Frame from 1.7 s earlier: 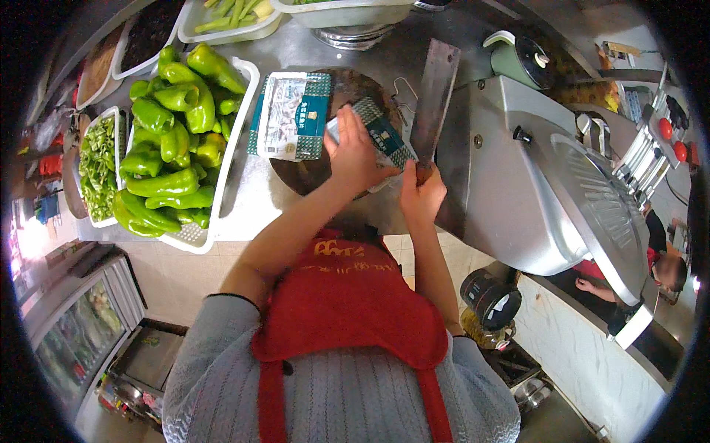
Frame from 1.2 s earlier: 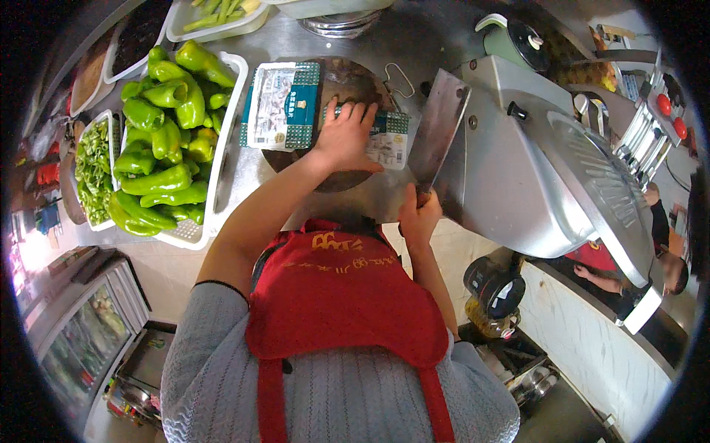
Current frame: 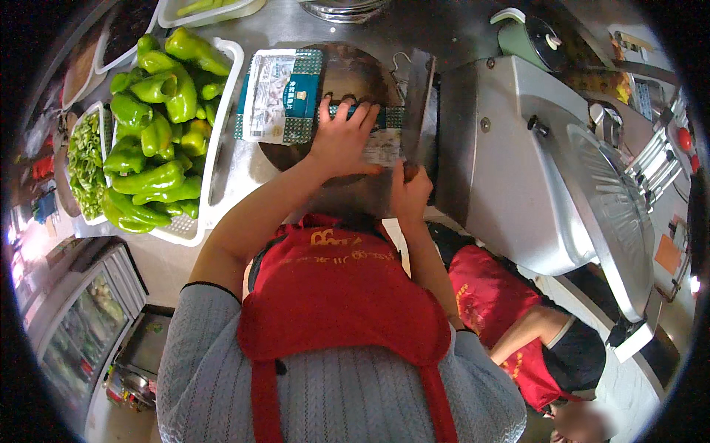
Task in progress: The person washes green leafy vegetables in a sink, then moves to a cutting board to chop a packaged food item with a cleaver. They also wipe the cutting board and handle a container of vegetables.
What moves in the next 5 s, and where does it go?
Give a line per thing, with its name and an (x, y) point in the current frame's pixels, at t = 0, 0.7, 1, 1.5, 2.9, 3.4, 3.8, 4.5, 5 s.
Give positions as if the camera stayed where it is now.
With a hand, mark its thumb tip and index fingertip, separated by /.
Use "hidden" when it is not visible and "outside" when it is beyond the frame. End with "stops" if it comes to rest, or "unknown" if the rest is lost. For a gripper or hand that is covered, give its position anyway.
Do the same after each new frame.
teal and white food package: (366, 133) (375, 121) (369, 131) (371, 131) (368, 129) (369, 131) (372, 131) (339, 166) (295, 95)
cleaver with wooden handle: (416, 111) (444, 99) (434, 127) (422, 140) (422, 136) (412, 92) (441, 94) (403, 93) hidden
left hand: (377, 166)/(375, 106) (387, 159)/(343, 108) (365, 176)/(385, 103) (371, 177)/(383, 105) (370, 175)/(384, 108) (367, 175)/(385, 111) (372, 174)/(364, 119) (305, 189)/(306, 183) (266, 117)/(257, 116)
right hand: (397, 161)/(403, 170) (415, 162)/(418, 168) (402, 187)/(404, 193) (389, 196)/(393, 203) (387, 179)/(394, 189) (393, 141)/(401, 154) (416, 151)/(424, 160) (386, 148)/(401, 134) (335, 99)/(338, 89)

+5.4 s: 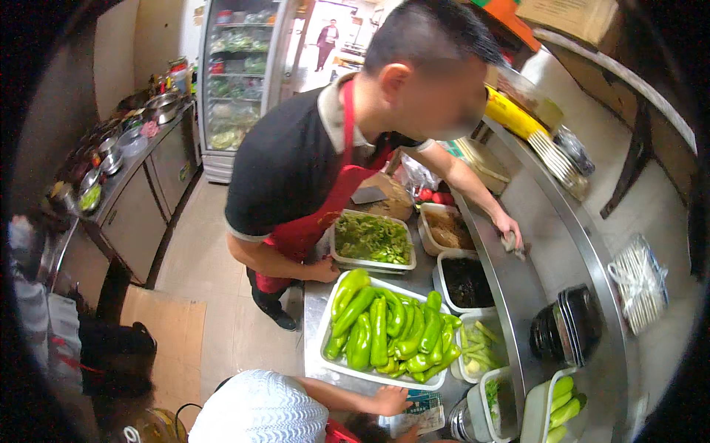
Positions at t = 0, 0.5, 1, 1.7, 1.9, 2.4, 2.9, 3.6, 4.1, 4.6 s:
teal and white food package: (417, 412) (365, 437) (232, 391) (131, 189) (132, 161) (134, 138) (131, 132) (129, 124) (152, 117) hidden
left hand: (410, 406)/(404, 392) (371, 427)/(364, 417) (260, 392)/(268, 380) (147, 229)/(147, 231) (141, 201)/(140, 204) (145, 172)/(143, 178) (141, 168)/(140, 172) (131, 172)/(131, 179) (219, 136)/(217, 137) (289, 109)/(289, 111)
right hand: (408, 411)/(406, 410) (376, 420)/(380, 416) (288, 410)/(301, 402) (167, 221)/(171, 224) (161, 190)/(164, 193) (153, 156)/(155, 160) (150, 156)/(151, 158) (140, 152)/(142, 157) (236, 155)/(236, 159) (298, 121)/(298, 124)

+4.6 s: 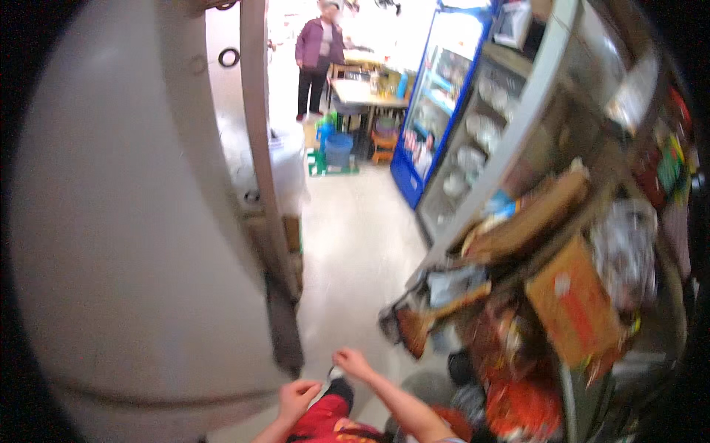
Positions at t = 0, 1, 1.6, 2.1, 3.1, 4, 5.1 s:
left hand: (314, 383)/(315, 383) (333, 157)/(321, 157) (311, 98)/(303, 102) (269, 116)/(259, 123) (258, 126)/(248, 131) stops
right hand: (334, 354)/(335, 355) (364, 172)/(367, 176) (362, 158)/(366, 162) (326, 123)/(329, 127) (313, 118)/(315, 121) stops

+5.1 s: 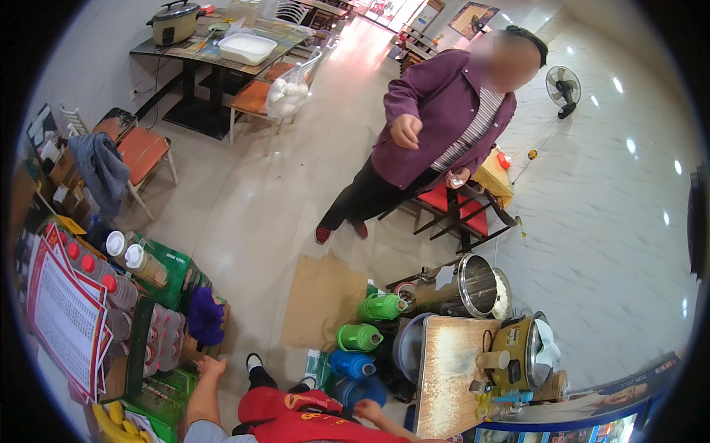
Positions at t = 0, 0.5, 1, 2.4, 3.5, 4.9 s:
purple cloth: (205, 316) (205, 316) (205, 312) (390, 377) (427, 395) (453, 434)
left hand: (225, 362)/(204, 357) (225, 363)/(205, 359) (224, 336)/(203, 329) (376, 338)/(372, 333) (438, 387)/(438, 396) (459, 441)/(461, 438)
right hand: (353, 409)/(355, 407) (358, 406)/(358, 404) (362, 416)/(362, 413) (416, 372)/(417, 364) (451, 396)/(449, 394) (476, 436)/(468, 432)

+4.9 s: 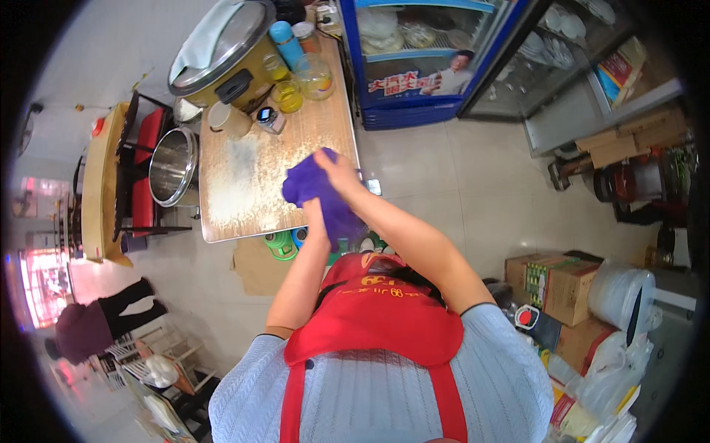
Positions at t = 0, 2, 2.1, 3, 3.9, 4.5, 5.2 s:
left hand: (328, 182)/(330, 169) (644, 199)/(641, 193) (644, 198)/(640, 191) (671, 243)/(669, 238) (678, 209)/(676, 204) (677, 183)/(675, 181) (676, 171)/(674, 171)
right hand: (317, 153)/(316, 161) (649, 216)/(646, 216) (650, 216)/(648, 216) (660, 259)/(657, 261) (670, 229)/(669, 229) (674, 180)/(674, 178) (672, 166)/(671, 163)

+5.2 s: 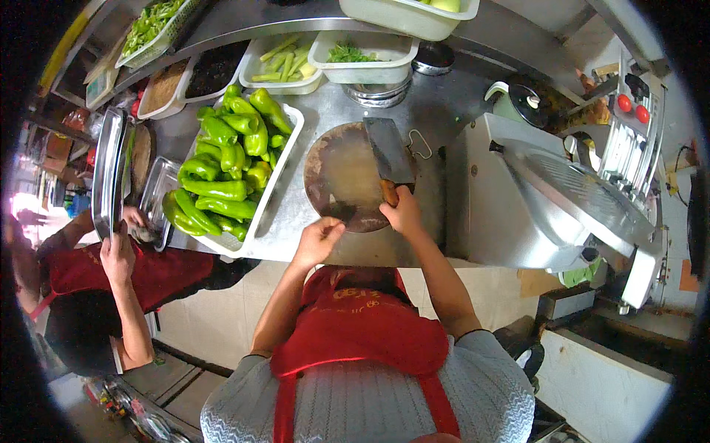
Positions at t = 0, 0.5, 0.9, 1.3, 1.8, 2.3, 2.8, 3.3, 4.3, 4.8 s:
cleaver with wooden handle: (388, 155) (422, 202) (405, 208) (396, 230) (499, 352) (598, 343) (647, 289) (656, 251) (657, 210) (662, 231)
yellow and grey cleaning cloth: hidden hidden hidden hidden hidden hidden hidden (685, 228) (668, 186) (685, 192)
left hand: (340, 226)/(339, 223) (340, 131)/(335, 126) (328, 155)/(325, 151) (367, 274)/(359, 279) (459, 372)/(449, 372) (567, 351)/(566, 352) (628, 295)/(627, 296) (642, 265)/(643, 263) (653, 235)/(652, 231) (657, 246)/(654, 247)
right hand: (382, 206)/(394, 194) (406, 264)/(420, 248) (385, 280)/(397, 260) (374, 292)/(385, 277) (456, 373)/(463, 373) (563, 370)/(569, 366) (605, 347)/(605, 347) (650, 276)/(650, 275) (666, 184)/(667, 183) (690, 195)/(690, 192)

